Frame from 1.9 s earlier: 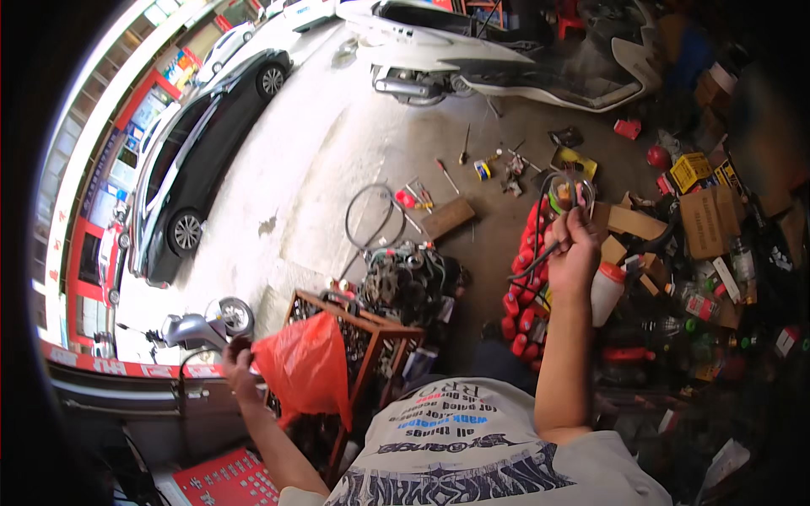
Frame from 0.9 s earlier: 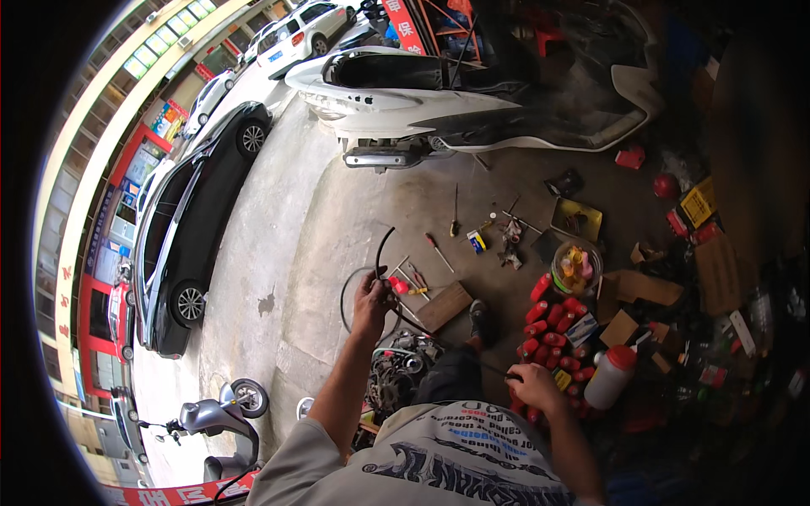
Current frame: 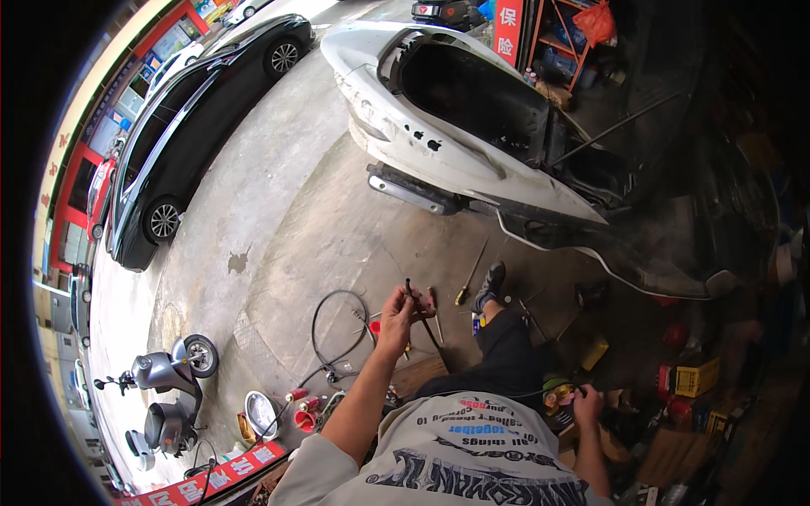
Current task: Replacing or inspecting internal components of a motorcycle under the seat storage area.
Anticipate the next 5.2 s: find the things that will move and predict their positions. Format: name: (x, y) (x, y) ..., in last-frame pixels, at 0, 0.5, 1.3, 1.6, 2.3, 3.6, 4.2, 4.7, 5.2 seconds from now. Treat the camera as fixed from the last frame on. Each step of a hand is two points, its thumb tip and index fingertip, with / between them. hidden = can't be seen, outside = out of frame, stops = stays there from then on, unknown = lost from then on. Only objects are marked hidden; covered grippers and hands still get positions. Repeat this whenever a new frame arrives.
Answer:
gray rubber hose: (445, 364) (536, 223) (549, 126) (540, 121) (531, 143) (533, 188) (531, 194) stops
left hand: (411, 294)/(416, 294) (526, 196)/(528, 195) (533, 143)/(536, 150) (534, 143)/(539, 147) (525, 148)/(525, 154) (507, 157)/(507, 161) (510, 162)/(511, 162) stops
right hand: (580, 390)/(583, 389) (547, 225)/(546, 227) (612, 132)/(603, 127) (593, 99)/(586, 102) (572, 99)/(568, 106) (521, 155)/(520, 154) stops

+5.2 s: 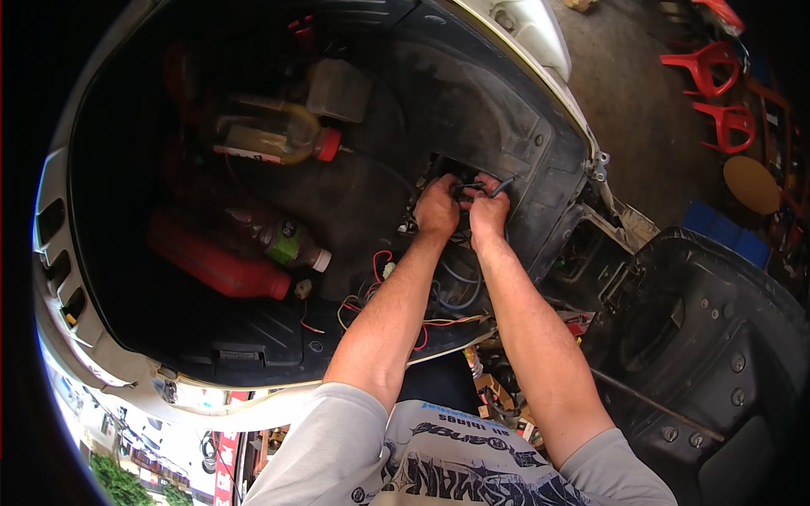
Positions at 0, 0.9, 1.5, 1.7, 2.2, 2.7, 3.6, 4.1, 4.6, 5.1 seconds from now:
gray rubber hose: (463, 305) (463, 303) (459, 303) (456, 300) (458, 300) (457, 298) (440, 289) (434, 322) (427, 326) (425, 327)
right hand: (479, 194)/(477, 176) (482, 191)/(480, 180) (472, 191)/(473, 185) (474, 189)/(476, 183) (473, 187)/(475, 182) (477, 187)/(478, 181) (453, 375)/(448, 362) outside outside outside

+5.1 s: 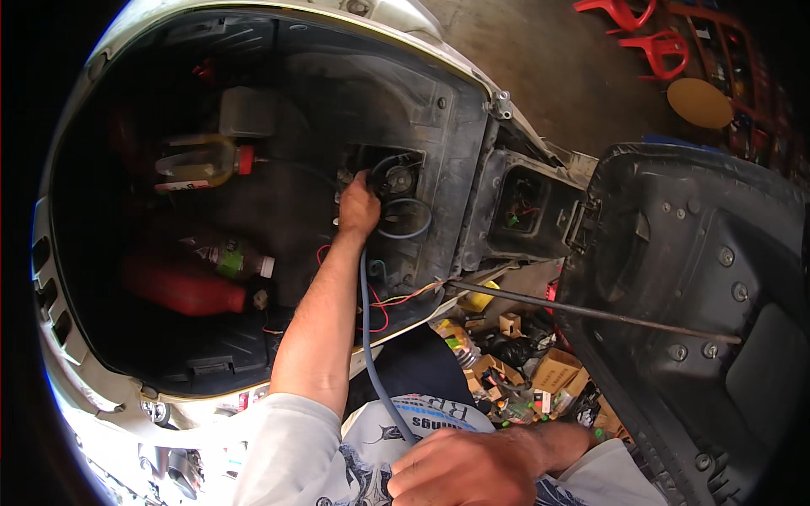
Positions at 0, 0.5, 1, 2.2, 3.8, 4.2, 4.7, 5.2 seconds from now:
gray rubber hose: (364, 297) (368, 299) (365, 300) (365, 302) (343, 295) (346, 295) stops

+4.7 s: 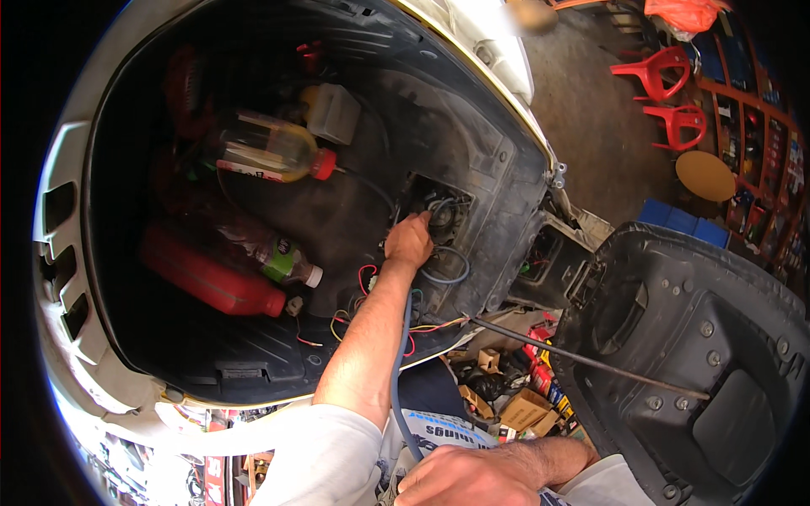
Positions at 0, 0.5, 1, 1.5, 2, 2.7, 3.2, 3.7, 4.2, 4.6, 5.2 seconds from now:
gray rubber hose: (406, 326) (408, 324) (409, 324) (408, 323) (407, 322) (500, 300) (561, 284) (568, 282) (544, 288) (535, 289) (533, 293)
left hand: (422, 231)/(428, 215) (422, 233)/(428, 216) (421, 232)/(428, 218) (423, 231)/(428, 216) (422, 234)/(428, 219) (433, 207)/(430, 187) (418, 196)/(415, 184) (416, 193)/(417, 181) (411, 191)/(406, 189) (412, 195)/(412, 195) (410, 188)/(417, 186)
right hand: outside outside outside outside outside outside (632, 457)/(612, 463) (638, 452)/(620, 457) (630, 469)/(604, 475) (620, 481)/(594, 486) (618, 486)/(596, 492)

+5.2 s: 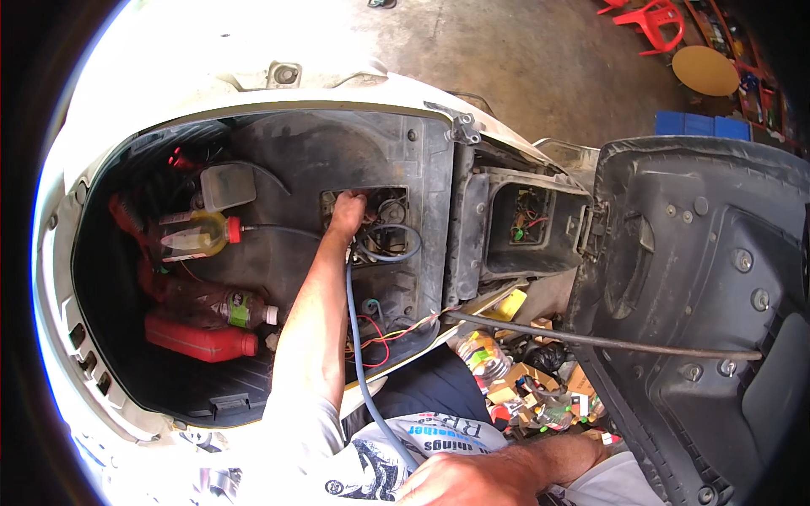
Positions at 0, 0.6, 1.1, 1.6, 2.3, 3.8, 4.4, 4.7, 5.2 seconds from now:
gray rubber hose: (352, 310) (357, 308) (358, 309) (356, 311) (352, 315) (366, 320) (360, 317) stops

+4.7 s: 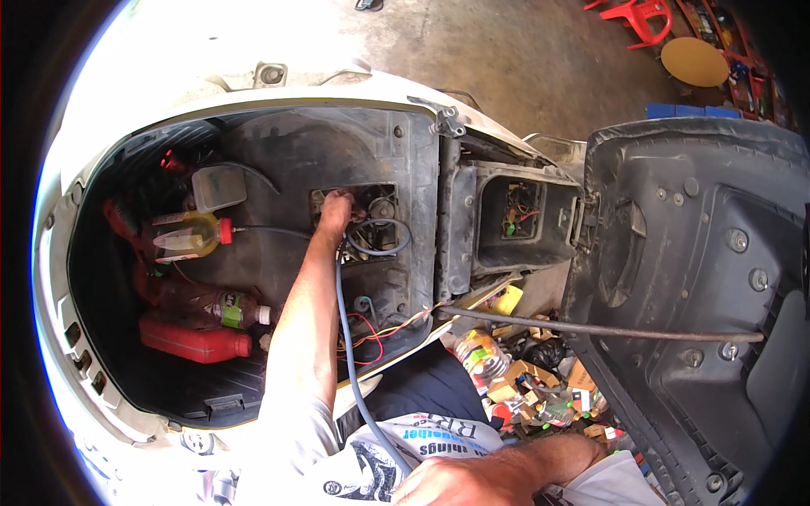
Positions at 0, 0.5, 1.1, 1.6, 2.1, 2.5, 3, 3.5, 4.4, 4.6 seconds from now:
gray rubber hose: (342, 304) (339, 304) (335, 305) (331, 307) (331, 307) (328, 307) (327, 306) (325, 308) (328, 338) (360, 355)
left hand: (350, 197)/(360, 192) (351, 199)/(361, 189) (351, 200)/(362, 189) (352, 201)/(362, 189) (352, 202)/(363, 189) (352, 201)/(363, 189) (352, 201)/(362, 189) (352, 200)/(363, 190) (363, 201)/(366, 190) (368, 197)/(363, 190)
right hand: outside outside outside outside outside outside outside outside (487, 472)/(446, 483) (507, 337)/(483, 362)

